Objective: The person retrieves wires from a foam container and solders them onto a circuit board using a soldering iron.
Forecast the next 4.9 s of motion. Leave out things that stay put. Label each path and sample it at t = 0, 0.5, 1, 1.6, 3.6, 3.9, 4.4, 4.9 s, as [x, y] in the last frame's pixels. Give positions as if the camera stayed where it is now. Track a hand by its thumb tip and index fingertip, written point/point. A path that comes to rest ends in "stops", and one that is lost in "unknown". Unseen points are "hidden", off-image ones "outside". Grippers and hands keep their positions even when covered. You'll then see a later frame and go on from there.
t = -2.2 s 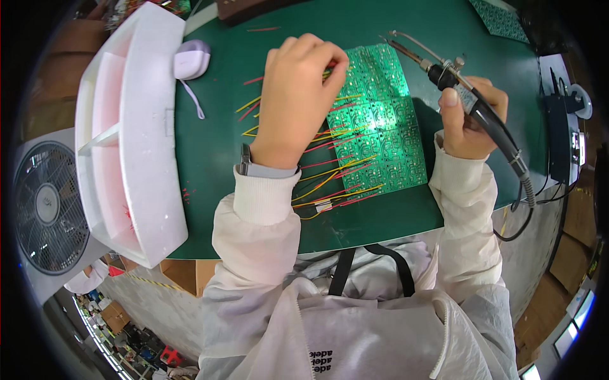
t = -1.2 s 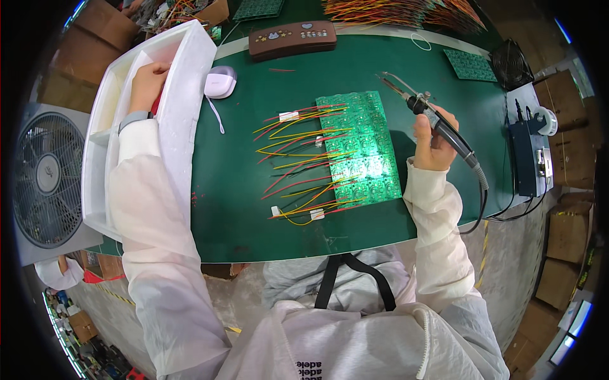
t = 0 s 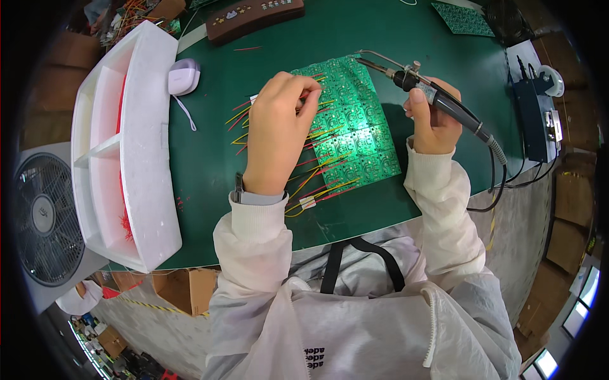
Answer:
soldering iron: [436, 97] [430, 117] [429, 118] [428, 116] [425, 123] stops
short red wire: [306, 96] [316, 101] [318, 99] [318, 98] hidden [322, 99] stops
right hand: [408, 95]/[421, 80] [405, 113]/[427, 100] [405, 118]/[424, 110] [409, 111]/[424, 110] [399, 124]/[423, 110] stops

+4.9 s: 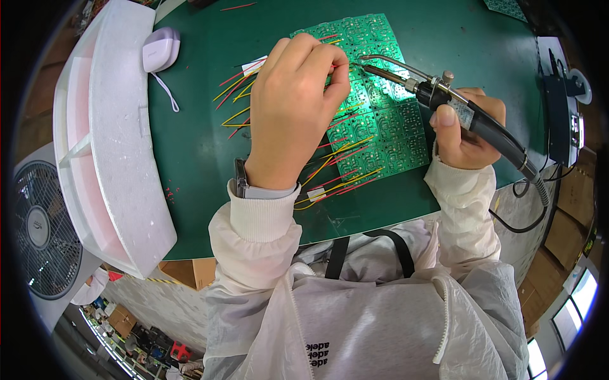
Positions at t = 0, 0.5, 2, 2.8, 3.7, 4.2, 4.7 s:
soldering iron: [462, 110] [477, 105] [478, 95] [462, 109] [459, 110] stops
left hand: [334, 72]/[334, 64] [334, 69]/[334, 63] [328, 54]/[322, 50] [332, 68]/[332, 64] [332, 64]/[335, 61] [334, 65]/[334, 60] [335, 63]/[332, 65]
right hand: [432, 107]/[459, 95] [459, 97]/[474, 96] [452, 87]/[478, 77] [440, 103]/[465, 99] [430, 106]/[464, 96] stops

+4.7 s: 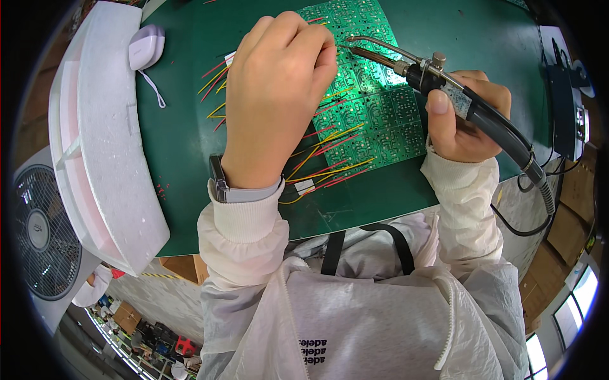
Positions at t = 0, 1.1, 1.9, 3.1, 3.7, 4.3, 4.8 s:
soldering iron: [454, 94] [454, 96] [455, 95] [486, 75] [478, 82] [475, 78] [472, 79]
right hand: [421, 90]/[461, 79] [420, 92]/[460, 80] [423, 91]/[462, 80] [467, 60]/[481, 61] [451, 66]/[466, 62] [451, 66]/[463, 62] [442, 67]/[456, 63]

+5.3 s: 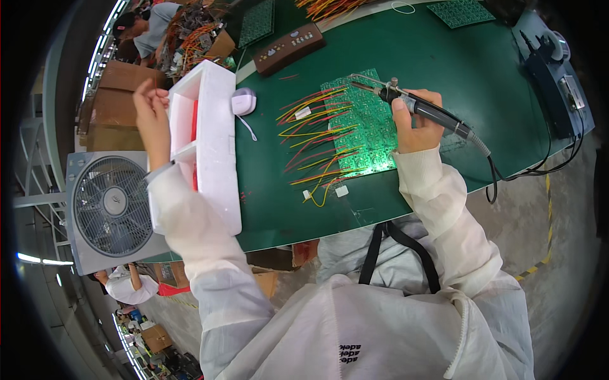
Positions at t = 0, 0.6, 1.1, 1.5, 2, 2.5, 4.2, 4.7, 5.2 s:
soldering iron: [417, 104] [463, 102] [444, 83] [441, 96] [431, 105] [428, 106] [423, 114] [423, 114] hidden
green circuit board panel with wires: [360, 122] [363, 107] stops
short red wire: hidden [326, 97] [331, 92] [335, 89] stops
left hand: [159, 97]/[156, 83] [383, 167]/[380, 162] [350, 102]/[343, 100] [351, 109]/[347, 104] [351, 110]/[348, 107] unknown
right hand: [394, 102]/[407, 94] [447, 94]/[457, 92] [426, 78]/[437, 75] [424, 93]/[438, 88] [418, 101]/[431, 100] [414, 102]/[429, 102] [404, 118]/[423, 102] [404, 118]/[424, 101] unknown

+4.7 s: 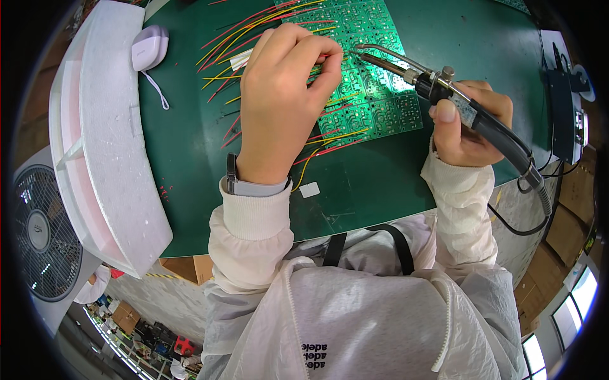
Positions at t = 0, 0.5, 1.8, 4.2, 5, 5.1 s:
soldering iron: [461, 106] hidden [460, 107] [458, 106] [477, 100] [477, 98]

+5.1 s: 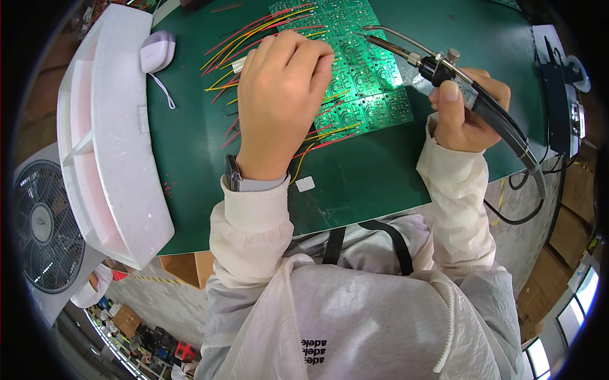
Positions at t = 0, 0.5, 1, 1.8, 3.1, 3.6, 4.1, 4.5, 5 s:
soldering iron: [462, 89] [469, 78] [467, 77] [461, 75] [458, 107] [464, 123] [462, 122] [458, 122] [457, 119]
short red wire: hidden hidden hidden [104, 68] [312, 81] [319, 81] stops
left hand: [323, 59]/[323, 57] [320, 51]/[316, 44] [71, 49]/[71, 42] [102, 57]/[103, 58] [321, 82]/[322, 75] [322, 79]/[326, 74] [319, 78]/[323, 72] [319, 79]/[322, 72] [326, 79]/[328, 73]
right hand: [438, 82]/[464, 74] [442, 64]/[467, 58] [439, 62]/[465, 55] [434, 64]/[460, 54] [429, 102]/[459, 92] [437, 114]/[466, 107] [432, 115]/[464, 109] [430, 116]/[461, 109] [430, 114]/[458, 108]

